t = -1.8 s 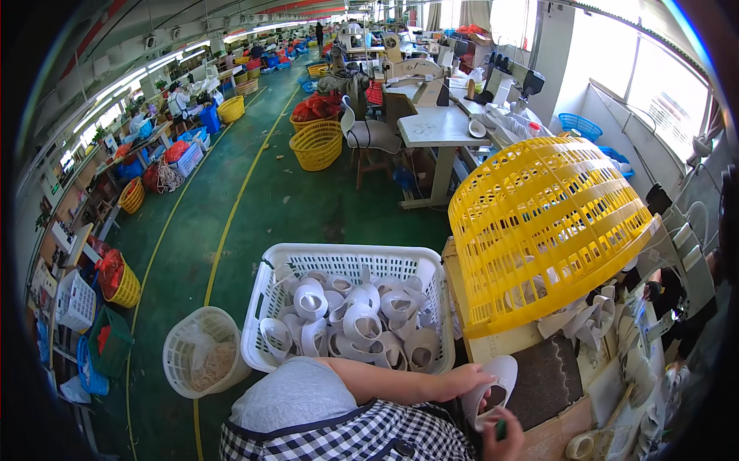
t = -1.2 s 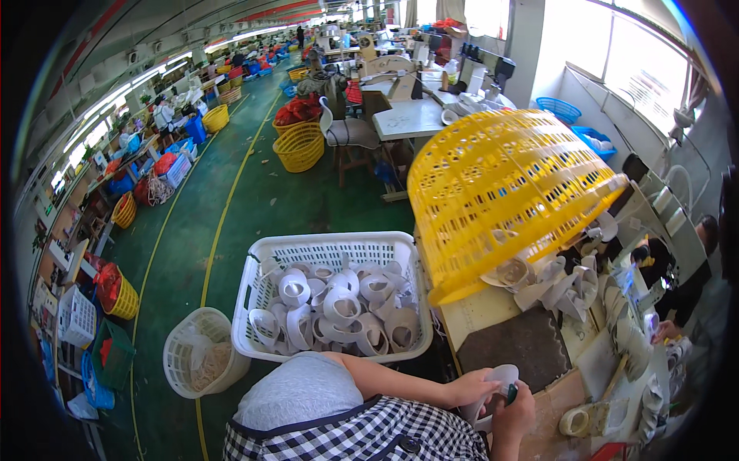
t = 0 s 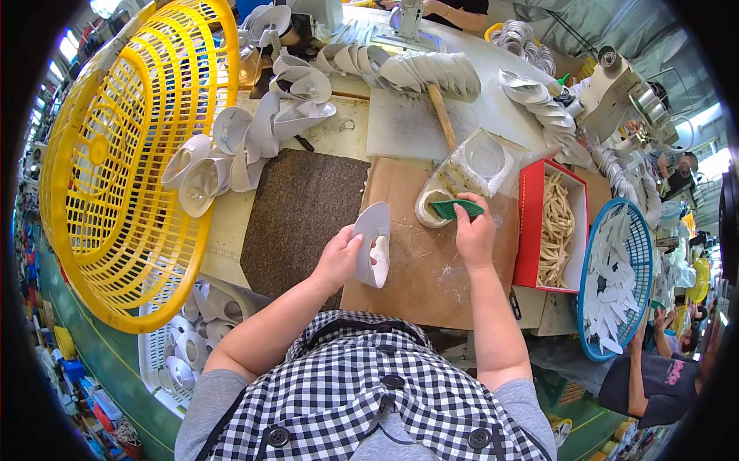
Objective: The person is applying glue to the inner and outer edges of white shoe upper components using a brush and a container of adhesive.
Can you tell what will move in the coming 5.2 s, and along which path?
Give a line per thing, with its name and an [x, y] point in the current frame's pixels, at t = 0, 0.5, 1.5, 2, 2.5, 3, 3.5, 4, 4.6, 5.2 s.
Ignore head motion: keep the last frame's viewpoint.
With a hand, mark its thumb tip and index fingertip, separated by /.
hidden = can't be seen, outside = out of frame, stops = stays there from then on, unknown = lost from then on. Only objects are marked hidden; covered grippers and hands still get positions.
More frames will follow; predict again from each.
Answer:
green glue brush: [457, 209] [456, 237] [408, 226] [390, 272] [470, 223] [469, 220] [358, 267] [395, 304] [471, 229] [465, 210]
white shoe upper: [372, 244] [380, 241] [380, 220] [366, 266] [371, 273] [372, 272] [360, 272] [370, 277] [362, 270] [379, 247]
left hand: [361, 235]/[368, 229] [376, 224]/[381, 218] [372, 234]/[373, 220] [358, 301]/[352, 291] [334, 273]/[345, 268] [355, 277]/[343, 263] [340, 271]/[343, 272] [341, 275]/[343, 275] [376, 280]/[375, 269] [363, 247]/[367, 236]
right hand: [459, 207]/[462, 198] [460, 224]/[464, 217] [413, 226]/[416, 217] [393, 263]/[394, 258] [474, 219]/[477, 212] [471, 212]/[472, 206] [366, 274]/[360, 269] [400, 304]/[387, 295] [475, 227]/[478, 219] [472, 205]/[475, 197]

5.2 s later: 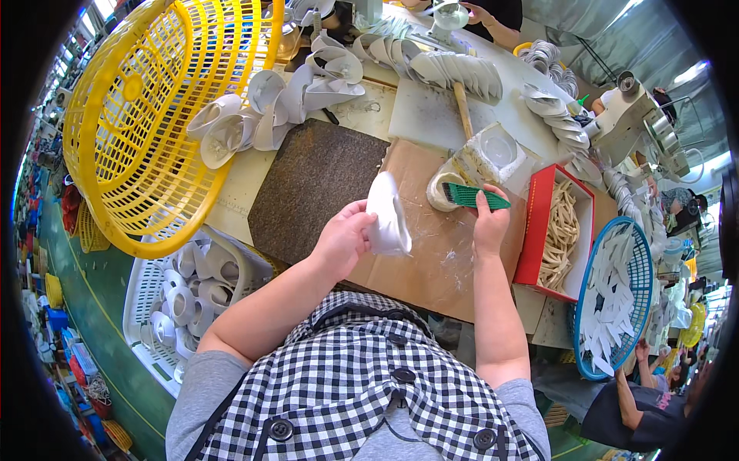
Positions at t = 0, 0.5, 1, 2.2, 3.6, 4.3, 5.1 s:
green glue brush: [475, 197] [444, 220] [412, 289] [458, 189] [411, 239] [397, 219] [364, 240]
white shoe upper: [388, 216] [387, 241] [372, 227] [374, 248] [375, 256] [326, 268] hidden
left hand: [372, 212]/[378, 205] [372, 236]/[386, 233] [354, 216]/[377, 218] [344, 241]/[363, 239] [353, 245]/[369, 241] [315, 278]/[304, 265] [249, 250]/[236, 232]
right hand: [482, 192]/[486, 186] [451, 209]/[453, 200] [418, 298]/[411, 291] [463, 183]/[466, 174] [417, 233]/[428, 233] [396, 211]/[402, 213] [366, 229]/[372, 230]

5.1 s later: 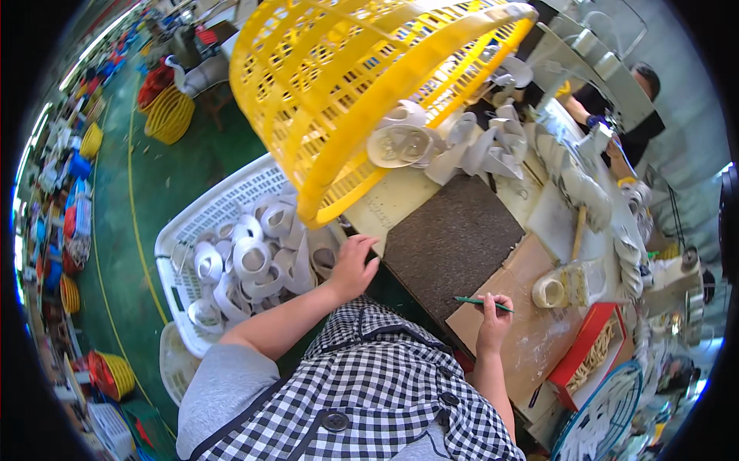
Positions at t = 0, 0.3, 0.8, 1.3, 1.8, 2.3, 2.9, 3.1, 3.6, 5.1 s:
green glue brush: [483, 303] [488, 336] [475, 322] [475, 312] [466, 306] [470, 303] [550, 318] [563, 303] [562, 296] [503, 307]
white shoe upper: [445, 165] [445, 165] [462, 230] [455, 283] [468, 289] [466, 291] [478, 294] [476, 293] [493, 295] [483, 297]
left hand: [375, 258]/[372, 236] [447, 184]/[436, 159] [443, 240]/[459, 236] [447, 264]/[451, 257] [469, 273]/[468, 280] [462, 287]/[461, 280] [471, 279]/[469, 279] [470, 278]/[469, 279] [487, 276]/[489, 278] [462, 297]/[466, 292]
right hand: [490, 296]/[492, 299] [500, 326]/[500, 328] [485, 300]/[478, 295] [467, 292]/[458, 291] [453, 305]/[466, 303] [465, 308]/[474, 307] [560, 314]/[556, 310] [565, 302]/[568, 297] [568, 294]/[570, 292] [505, 303]/[511, 298]

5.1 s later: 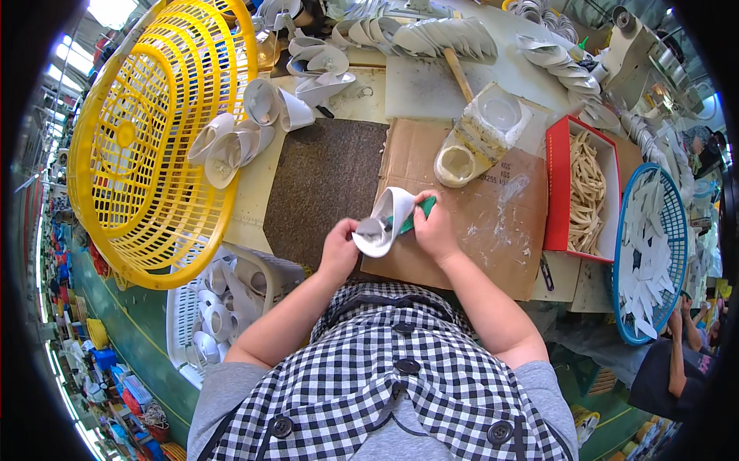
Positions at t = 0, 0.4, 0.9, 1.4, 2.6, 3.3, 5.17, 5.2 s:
green glue brush: [418, 213] [410, 233] [473, 235] [382, 211] [487, 188] [468, 167] [466, 156] [463, 157]
left hand: [368, 235]/[368, 227] [368, 251]/[364, 247] [355, 241]/[363, 232] [373, 239]/[371, 238] [391, 242]/[387, 223] [428, 195]/[414, 199] [338, 230]/[358, 216] [340, 231]/[359, 216]
right hand: [418, 208]/[420, 199] [414, 223]/[418, 214] [476, 225]/[482, 216] [390, 212]/[388, 206] [486, 191]/[487, 183] [474, 159]/[475, 151] [473, 152]/[475, 143] [469, 150]/[470, 141]

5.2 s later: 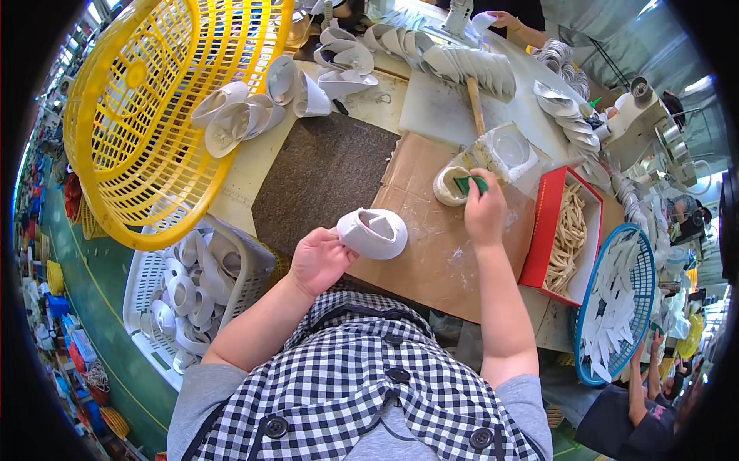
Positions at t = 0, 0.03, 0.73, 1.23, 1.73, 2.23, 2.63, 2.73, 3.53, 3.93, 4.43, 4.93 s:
green glue brush: [470, 184] [467, 184] [392, 222] [405, 227] [380, 233] [373, 201] [357, 217] [368, 211] [382, 226] [481, 204] [472, 178] [402, 208]
white shoe upper: [373, 233] [373, 233] [359, 214] [344, 234] [348, 248] [339, 235] [341, 237] [350, 239] [350, 239] [354, 246] [378, 240] [381, 249]
left hand: [335, 228]/[356, 218] [336, 229]/[356, 218] [326, 205]/[354, 198] [300, 229]/[325, 224] [309, 250]/[324, 246] [311, 250]/[327, 246] [313, 249]/[329, 243] [318, 250]/[333, 244] [316, 247]/[330, 244] [324, 255]/[339, 243] [349, 247]/[364, 242] [354, 258]/[363, 244]
right hand: [478, 182]/[482, 174] [474, 180]/[477, 171] [397, 222]/[390, 215] [405, 225]/[406, 217] [386, 227]/[383, 223] [371, 206]/[365, 197] [362, 217]/[356, 207] [373, 212]/[369, 202] [391, 227]/[387, 218] [479, 204]/[485, 192] [477, 171]/[480, 164] [405, 210]/[400, 203]

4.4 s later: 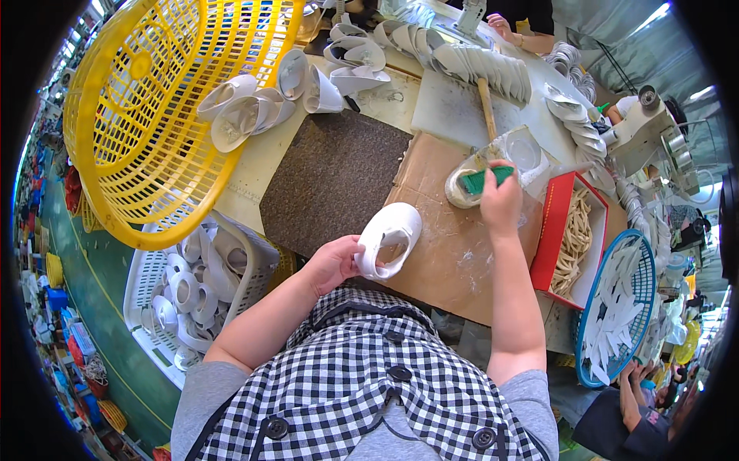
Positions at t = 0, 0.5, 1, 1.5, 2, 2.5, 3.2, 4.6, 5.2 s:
green glue brush: [485, 180] [417, 209] [449, 240] [424, 216] [435, 272] [404, 249] [331, 271] hidden [476, 280]
white shoe upper: [389, 240] [392, 248] [389, 251] [393, 250] [390, 244] [373, 251] [296, 235] [413, 243] [429, 246]
black thread snips: [522, 309] [522, 309] [522, 309] [522, 309] [522, 309] [522, 309] [522, 309] [522, 308] [460, 262]
left hand: [361, 247]/[375, 241] [365, 257]/[373, 243] [363, 253]/[369, 242] [364, 251]/[371, 241] [362, 246]/[373, 239] [336, 238]/[370, 242] [296, 265]/[293, 233] [406, 250]/[396, 231] [423, 254]/[419, 236]
right hand: [490, 173]/[493, 166] [420, 211]/[415, 204] [452, 237]/[453, 229] [424, 216]/[422, 209] [439, 269]/[444, 266] [411, 251]/[416, 240] [327, 265]/[317, 250] [516, 310]/[521, 308] [466, 276]/[474, 263]

